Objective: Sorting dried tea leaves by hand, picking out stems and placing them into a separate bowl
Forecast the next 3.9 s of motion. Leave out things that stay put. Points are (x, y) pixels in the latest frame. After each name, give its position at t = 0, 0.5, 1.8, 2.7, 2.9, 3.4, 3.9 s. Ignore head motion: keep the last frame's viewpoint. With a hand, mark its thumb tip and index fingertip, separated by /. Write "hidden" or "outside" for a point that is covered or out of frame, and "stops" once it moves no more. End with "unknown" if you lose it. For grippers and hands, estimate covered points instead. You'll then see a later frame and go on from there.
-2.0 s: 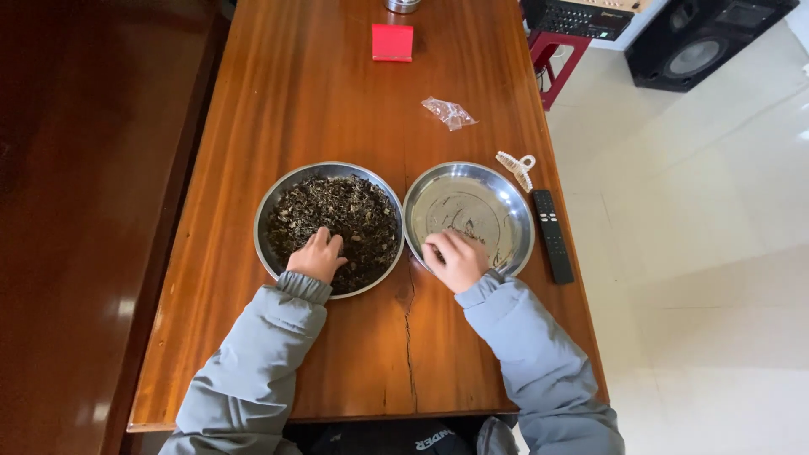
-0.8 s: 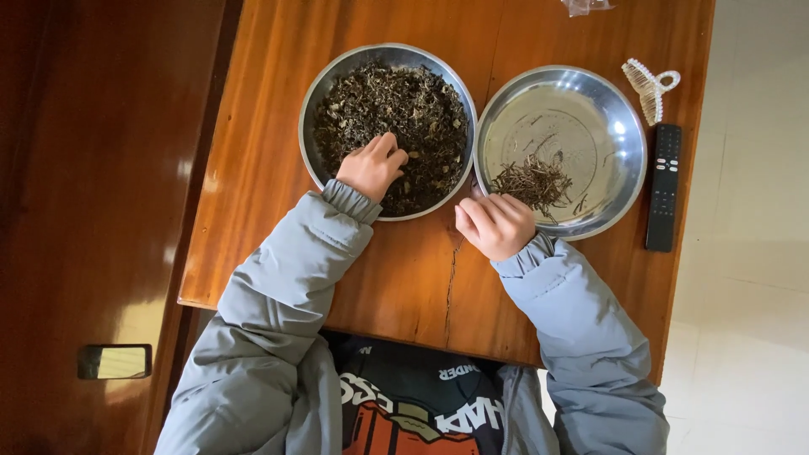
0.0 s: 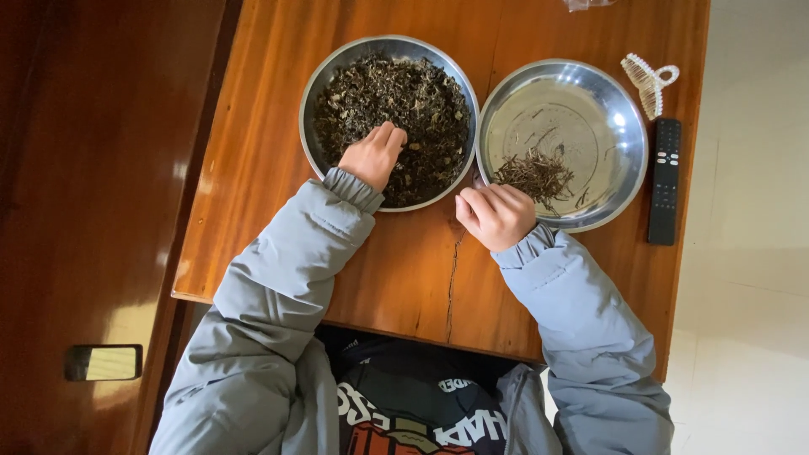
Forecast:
left hand: (404, 146)/(399, 144) (399, 179)/(389, 168) (409, 152)/(395, 160) (457, 189)/(443, 192) (399, 140)/(391, 155) (350, 139)/(339, 134) (355, 133)/(345, 128)
right hand: (462, 195)/(466, 198) (460, 196)/(464, 196) (462, 192)/(465, 190) (460, 187)/(466, 190) (490, 174)/(498, 183) (489, 172)/(511, 195) (485, 175)/(507, 198)

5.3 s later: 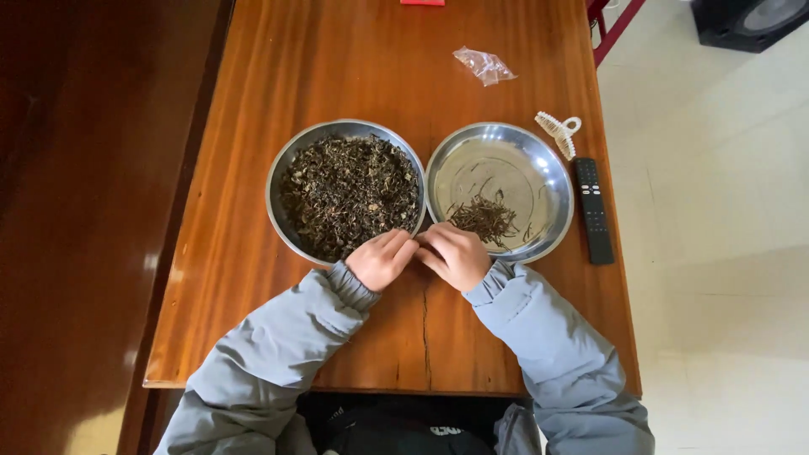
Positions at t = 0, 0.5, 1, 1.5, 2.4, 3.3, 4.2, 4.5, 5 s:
left hand: (416, 245)/(411, 249) (419, 241)/(414, 240) (352, 207)/(341, 200) (355, 204)/(342, 200) (353, 204)/(344, 204) (365, 204)/(363, 206) (397, 222)/(393, 222) (364, 207)/(357, 197) (355, 199)/(345, 199)
right hand: (416, 245)/(418, 240) (431, 231)/(432, 237) (456, 207)/(478, 226) (447, 212)/(467, 231) (446, 214)/(465, 232) (436, 221)/(454, 228) (450, 216)/(452, 225) (459, 202)/(474, 219) (454, 202)/(470, 220)

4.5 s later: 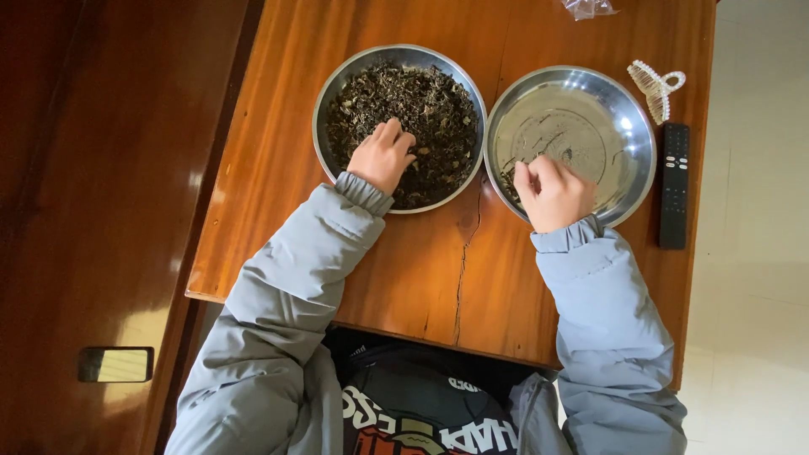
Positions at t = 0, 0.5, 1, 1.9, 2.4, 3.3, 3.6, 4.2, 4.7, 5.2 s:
left hand: (412, 156)/(407, 144) (404, 146)/(394, 145) (400, 172)/(392, 161) (405, 154)/(401, 150) (449, 180)/(442, 176) (474, 201)/(471, 198) (473, 198)/(462, 195) (414, 179)/(381, 145) (422, 186)/(408, 147) (414, 161)/(416, 143)
right hand: (522, 163)/(534, 185) (516, 163)/(530, 186) (514, 168)/(528, 187) (511, 171)/(525, 189) (485, 186)/(495, 188) (469, 197)/(476, 201) (518, 169)/(522, 179) (519, 171)/(535, 185) stops

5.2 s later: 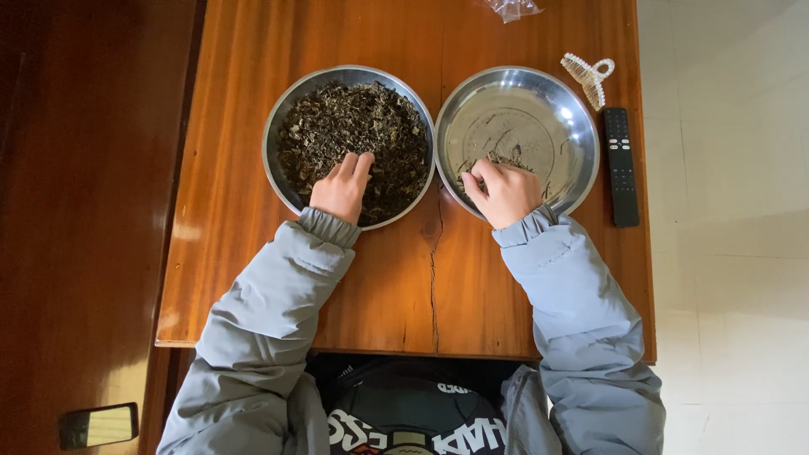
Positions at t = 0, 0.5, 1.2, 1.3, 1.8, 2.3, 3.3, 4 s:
left hand: (371, 176)/(369, 159) (373, 171)/(368, 161) (365, 158)/(360, 162) (362, 151)/(359, 150) (375, 155)/(372, 144) (373, 159)/(366, 156) (371, 155)/(364, 156) (433, 192)/(430, 193)
right hand: (468, 172)/(483, 187) (466, 174)/(483, 189) (463, 179)/(479, 191) (463, 179)/(479, 190) (463, 184)/(478, 194) (463, 182)/(479, 194) (463, 180)/(478, 194) (441, 198)/(449, 193)

